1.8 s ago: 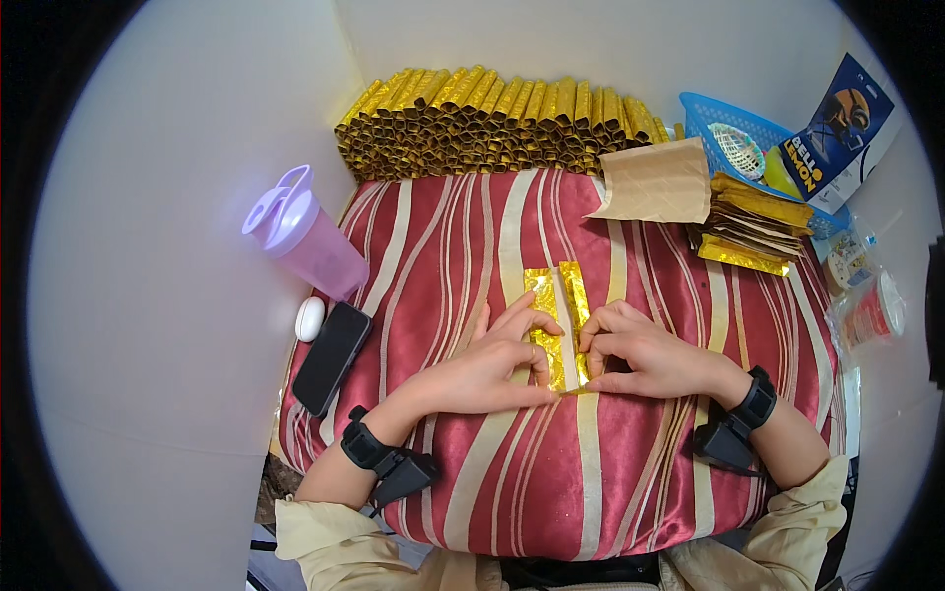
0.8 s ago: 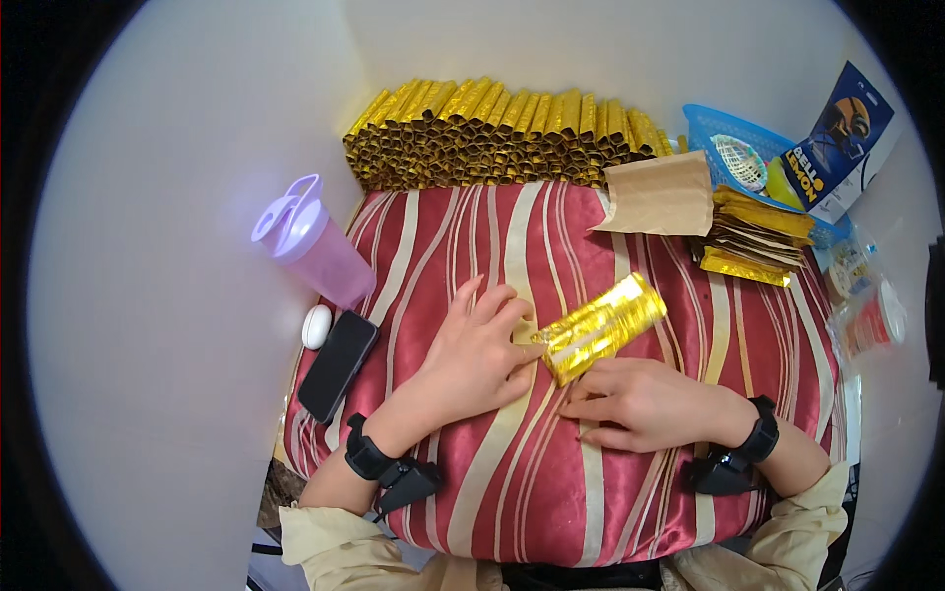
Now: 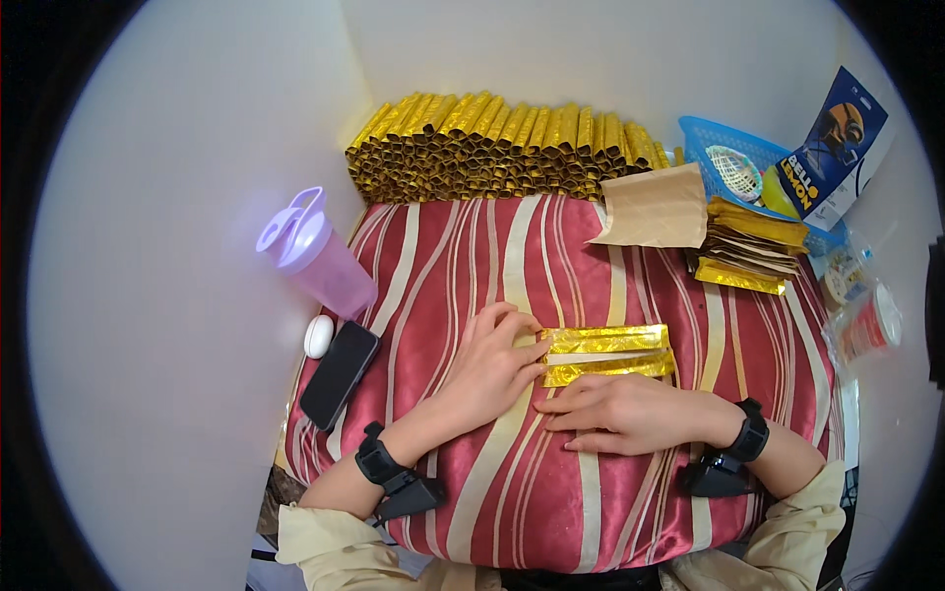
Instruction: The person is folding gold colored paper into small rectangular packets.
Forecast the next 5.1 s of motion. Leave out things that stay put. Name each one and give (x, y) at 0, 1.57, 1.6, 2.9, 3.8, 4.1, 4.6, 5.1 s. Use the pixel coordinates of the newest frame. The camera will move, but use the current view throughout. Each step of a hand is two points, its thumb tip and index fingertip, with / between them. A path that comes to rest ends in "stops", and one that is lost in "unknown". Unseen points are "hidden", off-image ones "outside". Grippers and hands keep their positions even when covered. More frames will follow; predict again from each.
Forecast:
gold foil paper sheet: (607, 355) (568, 391) (568, 391) (561, 368) stops
left hand: (537, 368)/(548, 342) (531, 359)/(541, 346) (532, 361)/(541, 347) (539, 405)/(543, 381) (549, 446)/(541, 402) (550, 439)/(543, 405) (544, 428)/(536, 408) (545, 425)/(548, 384)
right hand: (572, 443)/(555, 425) (583, 353)/(571, 329) (583, 354)/(570, 329) (597, 401)/(582, 366) (599, 441)/(600, 406) (600, 430)/(602, 405) (606, 415)/(594, 392) (595, 408)/(571, 306)

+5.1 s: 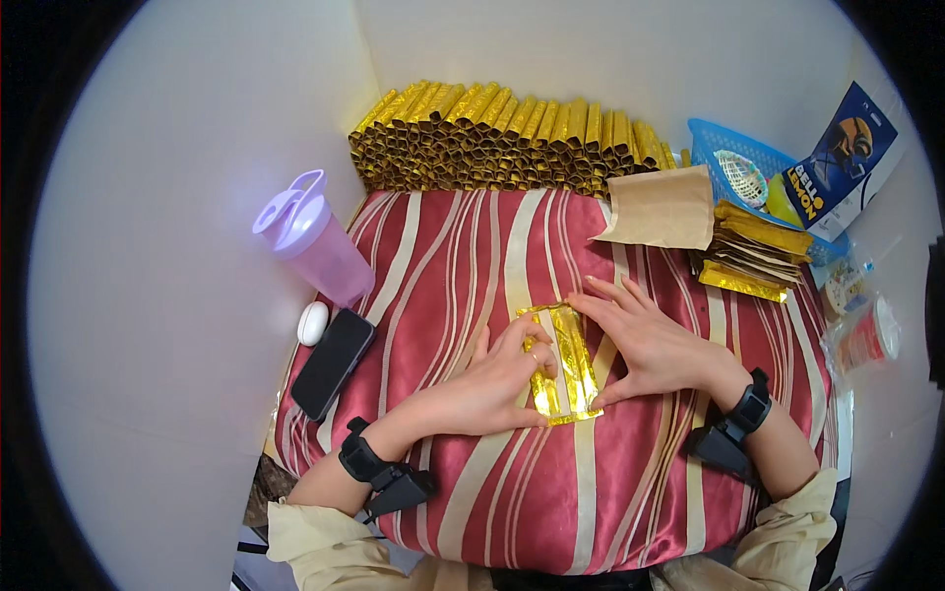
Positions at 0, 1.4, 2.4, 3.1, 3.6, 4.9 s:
gold foil paper sheet: (560, 363) (561, 328) (557, 332) stops
left hand: (542, 423)/(547, 381) (513, 383)/(519, 375) (514, 377)/(548, 362) (511, 375)/(530, 351) (511, 372)/(500, 357) (508, 382)/(501, 373)
right hand: (594, 407)/(574, 302) (635, 343)/(629, 330) (619, 356)/(605, 347) (617, 358)/(604, 346) (617, 353)/(619, 343) (607, 364)/(607, 353)

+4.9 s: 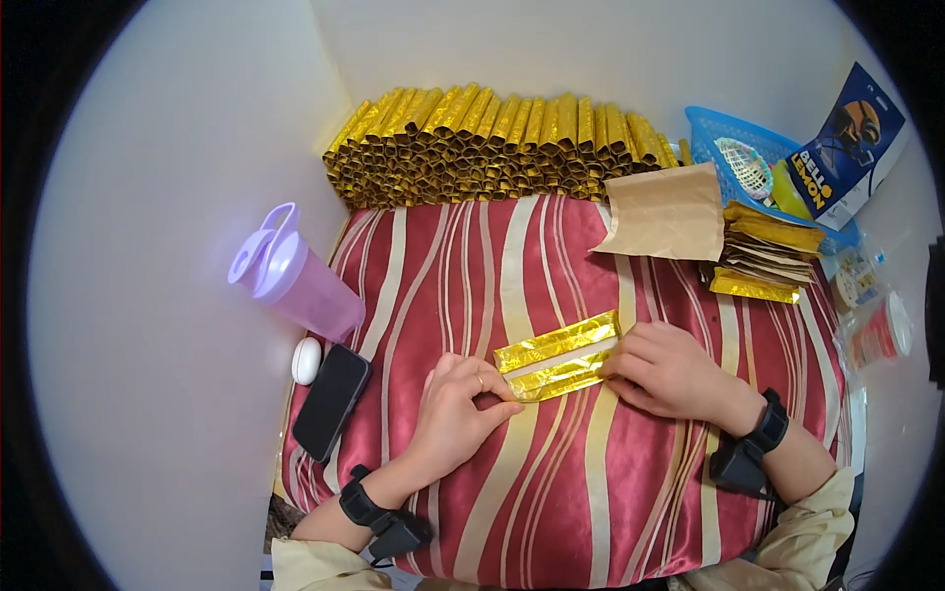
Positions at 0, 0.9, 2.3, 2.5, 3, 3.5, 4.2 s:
right hand: (616, 383)/(616, 373) (589, 399)/(582, 387) (582, 386)/(593, 370) (578, 392)/(591, 370) (581, 389)/(591, 368) (579, 384)/(589, 363) (633, 366)/(639, 349)

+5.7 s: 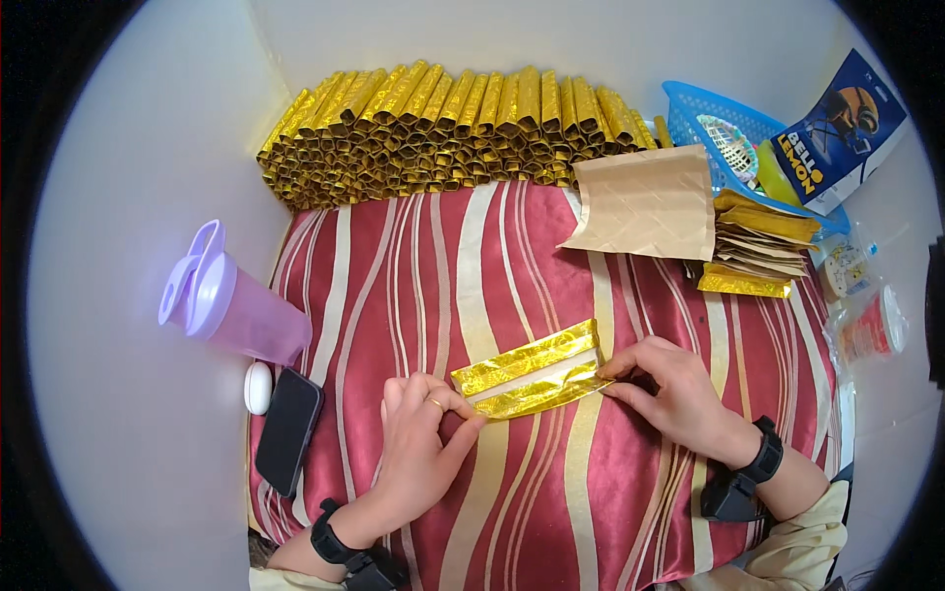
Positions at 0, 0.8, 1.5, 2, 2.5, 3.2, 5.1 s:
left hand: (471, 423)/(463, 417) (471, 421)/(463, 417) (467, 419)/(457, 420) (470, 416)/(460, 414) (471, 414)/(458, 413) (470, 405)/(452, 401) (446, 432)/(474, 403)
right hand: (608, 393)/(612, 373) (600, 390)/(609, 378) (595, 384)/(610, 369) (600, 383)/(613, 369) (600, 381)/(612, 366) (601, 370)/(604, 352) (619, 401)/(600, 371)

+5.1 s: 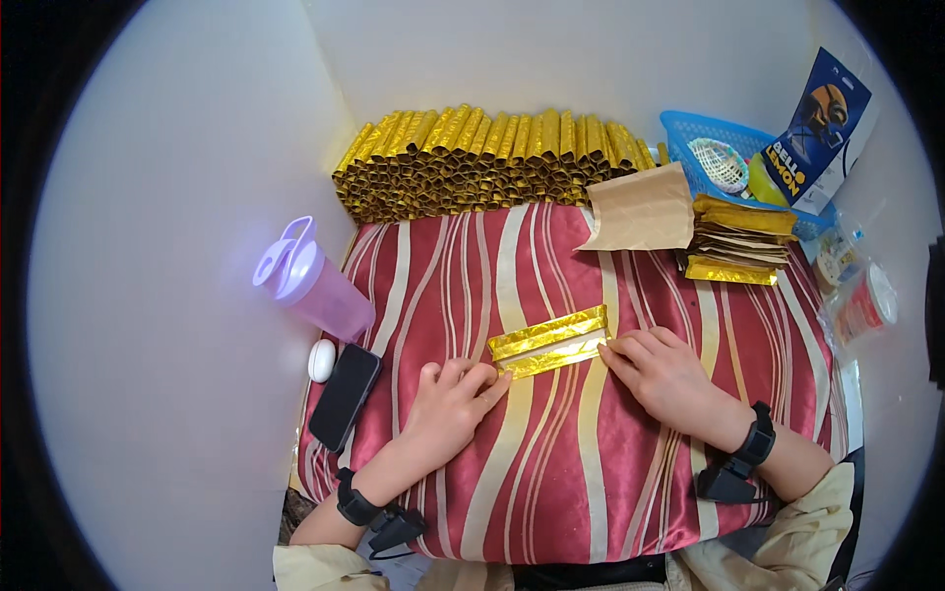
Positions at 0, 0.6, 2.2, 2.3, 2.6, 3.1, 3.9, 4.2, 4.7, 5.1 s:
left hand: (480, 403)/(506, 378) (501, 386)/(502, 375) (495, 346)/(491, 341) (495, 346)/(491, 342) (493, 345)/(490, 338) (491, 350)/(488, 342) (494, 378)/(508, 362) (498, 380)/(512, 365) (504, 376)/(525, 360) (508, 367)/(544, 352)
right hand: (626, 376)/(609, 350) (619, 357)/(612, 347) (602, 321)/(604, 314) (602, 321)/(605, 314) (599, 321)/(604, 311) (602, 328)/(598, 317) (624, 336)/(612, 324) (619, 344)/(607, 332) (611, 349)/(594, 332) (607, 348)/(590, 332)

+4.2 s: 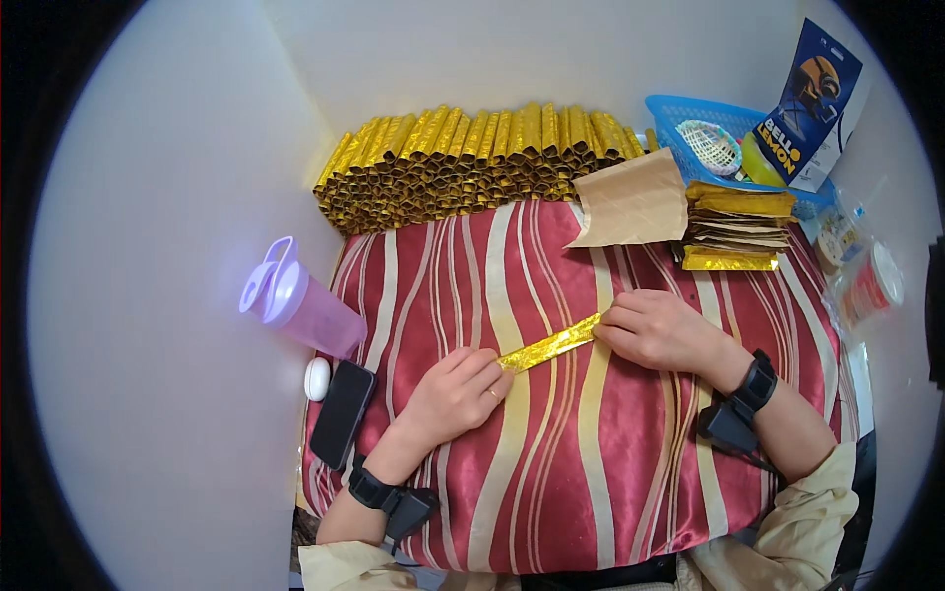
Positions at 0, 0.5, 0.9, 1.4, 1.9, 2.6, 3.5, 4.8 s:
left hand: (496, 387)/(509, 371) (502, 383)/(522, 365) (505, 373)/(541, 355) (505, 368)/(544, 352) (504, 362)/(543, 348) (495, 361)/(551, 351) (458, 384)/(515, 362) (467, 391)/(519, 367)
right hand: (619, 342)/(605, 331) (610, 348)/(592, 332) (607, 347)/(587, 332) (603, 348)/(585, 333) (603, 346)/(581, 330) (605, 349)/(574, 338) (592, 386)/(584, 323) (558, 439)/(554, 342)

